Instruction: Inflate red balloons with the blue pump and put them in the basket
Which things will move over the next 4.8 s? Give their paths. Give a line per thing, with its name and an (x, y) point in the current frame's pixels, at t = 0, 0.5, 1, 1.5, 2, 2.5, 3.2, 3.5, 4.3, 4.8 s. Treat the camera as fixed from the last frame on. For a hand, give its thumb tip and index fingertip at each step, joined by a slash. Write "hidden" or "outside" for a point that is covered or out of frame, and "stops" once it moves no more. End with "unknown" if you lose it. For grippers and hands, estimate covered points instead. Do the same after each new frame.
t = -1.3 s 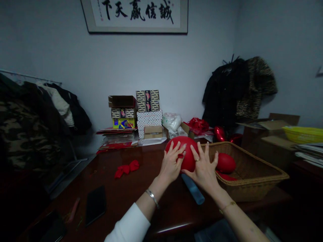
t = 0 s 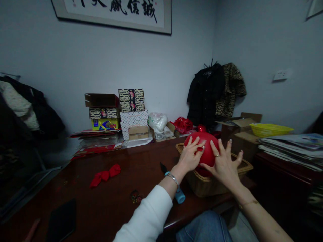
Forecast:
large inflated red balloon: (203, 154) (208, 159) (212, 162) (214, 161) stops
small red balloon: (96, 180) (96, 180) (96, 180) (96, 180) (96, 180) (96, 180) (96, 180) (96, 179) (104, 193) (109, 190)
left hand: (202, 150)/(206, 142) (202, 155)/(205, 147) (200, 163)/(198, 154) (190, 158)/(187, 150) (161, 168)/(158, 159) (127, 185)/(125, 177) (96, 184)/(97, 181) (95, 186)/(97, 187) (103, 193)/(101, 197) (111, 194)/(106, 195)
right hand: (203, 162)/(212, 142) (206, 168)/(212, 149) (208, 165)/(209, 152) (199, 164)/(203, 150) (167, 173)/(167, 158) (154, 185)/(155, 172) (157, 181)/(159, 170) (159, 181)/(161, 170) (160, 180)/(162, 170) (164, 182)/(167, 171)

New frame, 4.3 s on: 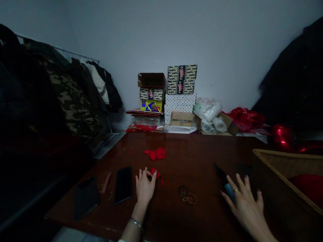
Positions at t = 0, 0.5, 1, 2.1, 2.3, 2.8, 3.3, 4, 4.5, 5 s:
small red balloon: (155, 173) (158, 172) (157, 178) (162, 173) (162, 174) (165, 178) (167, 177) (161, 178) (156, 177) (153, 166)
blue balloon pump: (231, 192) (231, 192) (232, 193) (198, 203) (198, 203) (196, 204) (196, 205) (191, 208) (179, 203) (180, 211)
left hand: (155, 175)/(153, 177) (162, 178)/(156, 176) (156, 172)/(155, 176) (167, 172)/(166, 170) (169, 173)/(169, 172) (170, 177)/(174, 176) (171, 180)/(175, 178) (165, 173)/(169, 179) (158, 171)/(163, 174) (153, 168)/(155, 173)
right hand: (227, 192)/(229, 178) (234, 197)/(237, 182) (237, 207)/(240, 191) (212, 222)/(201, 196) (211, 221)/(201, 195) (208, 224)/(200, 197) (206, 224)/(198, 196) (198, 228)/(193, 199) (188, 228)/(184, 199) outside/(182, 211)

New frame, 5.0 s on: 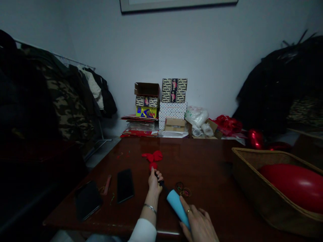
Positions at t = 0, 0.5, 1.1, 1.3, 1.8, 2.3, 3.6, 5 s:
blue balloon pump: (177, 205) (184, 212) (176, 200) (175, 200) (175, 201) (182, 209) (180, 203) (188, 214)
left hand: (153, 167)/(156, 171) (157, 165)/(160, 169) (159, 168)/(162, 173) (160, 170)/(162, 170) (154, 166)/(158, 172) (152, 163)/(156, 169) (162, 168)/(165, 174) (159, 165)/(163, 172)
right hand: (186, 222)/(181, 198) (194, 232)/(189, 206) (187, 216)/(180, 193) (186, 216)/(179, 193) (185, 216)/(179, 193) (193, 229)/(186, 202) (193, 219)/(184, 196) (200, 234)/(193, 210)

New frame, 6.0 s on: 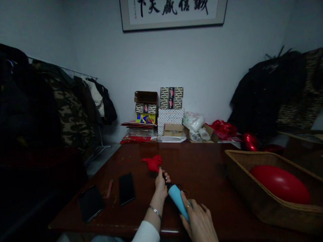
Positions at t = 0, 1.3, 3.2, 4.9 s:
small red balloon: (153, 166) (154, 165) (151, 165) (148, 162)
blue balloon pump: (178, 200) (187, 211) stops
right hand: (188, 214)/(182, 194) (199, 231)/(191, 208) stops

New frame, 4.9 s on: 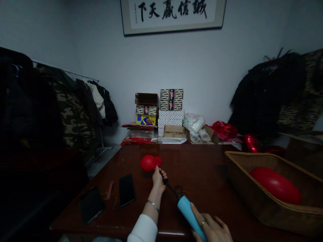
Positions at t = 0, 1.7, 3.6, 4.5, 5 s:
blue balloon pump: (188, 212) hidden (186, 210) (178, 200) (189, 213)

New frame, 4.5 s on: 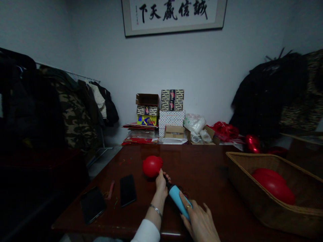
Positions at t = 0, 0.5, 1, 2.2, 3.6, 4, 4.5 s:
small red balloon: (152, 167) (145, 163) (149, 167) (146, 166) (150, 167) (147, 165) (153, 167)
blue balloon pump: (179, 200) (189, 213) (185, 204) (191, 214) (180, 200) (192, 214) (184, 200)
left hand: (161, 167)/(164, 174) (154, 163)/(157, 169) (159, 169)/(161, 173) (157, 167)/(159, 172) (160, 168)/(162, 174) (157, 166)/(159, 171) (164, 170)/(166, 176)
right hand: (189, 215)/(181, 194) (200, 231)/(192, 208) (197, 219)/(185, 199) (203, 230)/(192, 210) (194, 213)/(181, 197) (207, 230)/(193, 210) (195, 212)/(183, 196)

